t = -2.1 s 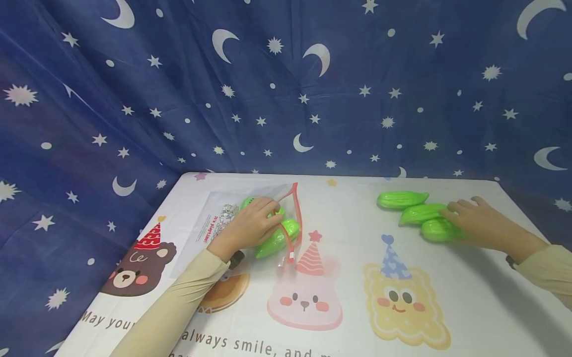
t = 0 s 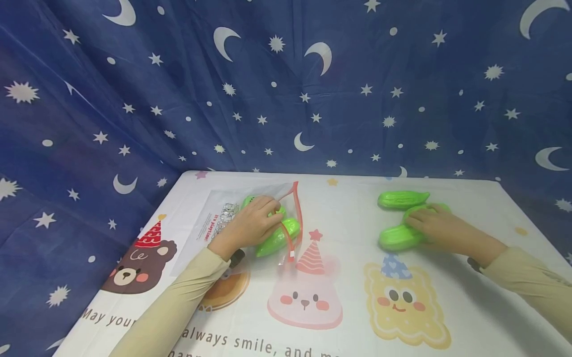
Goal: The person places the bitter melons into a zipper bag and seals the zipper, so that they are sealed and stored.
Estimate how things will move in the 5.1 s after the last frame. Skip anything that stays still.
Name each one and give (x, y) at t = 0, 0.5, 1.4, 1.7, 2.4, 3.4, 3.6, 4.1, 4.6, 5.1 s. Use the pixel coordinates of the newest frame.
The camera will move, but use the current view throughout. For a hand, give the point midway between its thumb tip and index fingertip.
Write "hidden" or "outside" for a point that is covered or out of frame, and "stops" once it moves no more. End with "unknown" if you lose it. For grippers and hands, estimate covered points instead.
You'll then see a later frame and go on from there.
green toy bitter melon: (403, 237) (395, 227) (357, 216) (337, 223) (316, 229) (296, 223) (295, 219) (294, 227) (290, 229) (280, 233)
right hand: (410, 232) (403, 223) (366, 214) (346, 219) (322, 225) (303, 221) (302, 218) (301, 224) (302, 224) (297, 218)

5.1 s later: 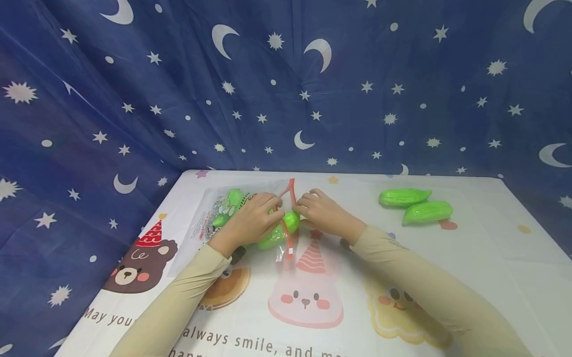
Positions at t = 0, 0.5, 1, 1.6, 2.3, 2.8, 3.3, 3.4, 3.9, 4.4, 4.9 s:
green toy bitter melon: (280, 232) (270, 239) (269, 240) stops
right hand: (297, 217) (292, 219) (293, 223) (302, 216) (331, 206) (363, 197) (397, 197) (404, 198) (427, 204) (434, 209) (435, 210)

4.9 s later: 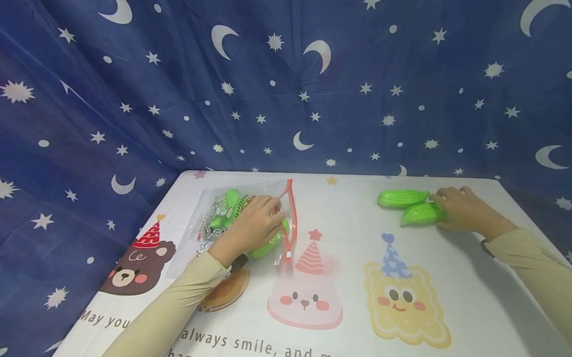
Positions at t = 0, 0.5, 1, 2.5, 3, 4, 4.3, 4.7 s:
green toy bitter melon: (425, 213) (425, 213) (425, 214) (368, 211) (338, 213) (303, 228) (299, 229) (295, 226)
right hand: (433, 211) (434, 213) (436, 214) (377, 207) (348, 210) (309, 223) (307, 226) (303, 224)

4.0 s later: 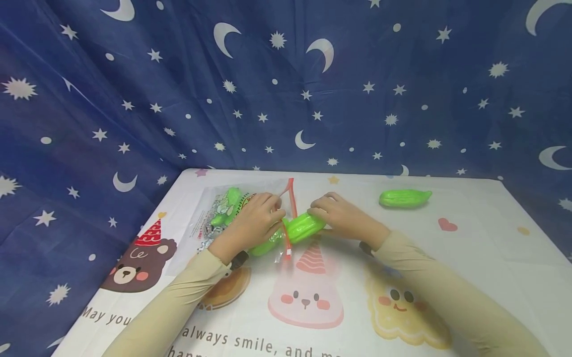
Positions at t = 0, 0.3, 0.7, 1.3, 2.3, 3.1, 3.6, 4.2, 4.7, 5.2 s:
green toy bitter melon: (305, 227) (301, 228) (297, 225) (291, 225) (280, 232) (279, 234) stops
right hand: (311, 223) (308, 225) (304, 223) (296, 221) (299, 215) (308, 209) (337, 196) (380, 189) (398, 189) (410, 195)

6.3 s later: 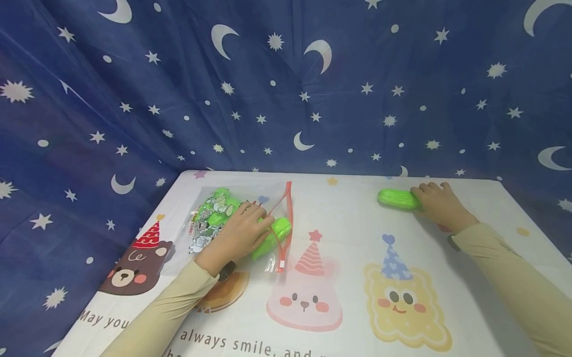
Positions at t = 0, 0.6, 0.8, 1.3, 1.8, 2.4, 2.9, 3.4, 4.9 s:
green toy bitter melon: (401, 199) (401, 201) (401, 202) (397, 198) (383, 198) (362, 205) (339, 219) (316, 233) (298, 226)
right hand: (415, 200) (415, 200) (414, 200) (411, 198) (396, 198) (375, 201) (350, 216) (327, 227) (309, 225)

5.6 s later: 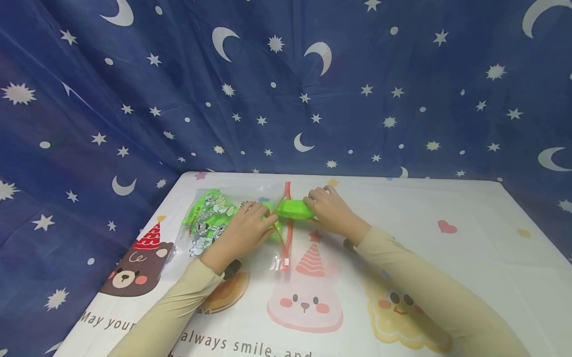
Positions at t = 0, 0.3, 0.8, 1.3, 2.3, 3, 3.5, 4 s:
green toy bitter melon: (298, 209) (295, 207) (302, 217) (301, 233) (288, 229) (276, 233) (271, 238) (271, 239)
right hand: (306, 211) (304, 209) (314, 218) (307, 232) (298, 221) (291, 223) (290, 222) (295, 232)

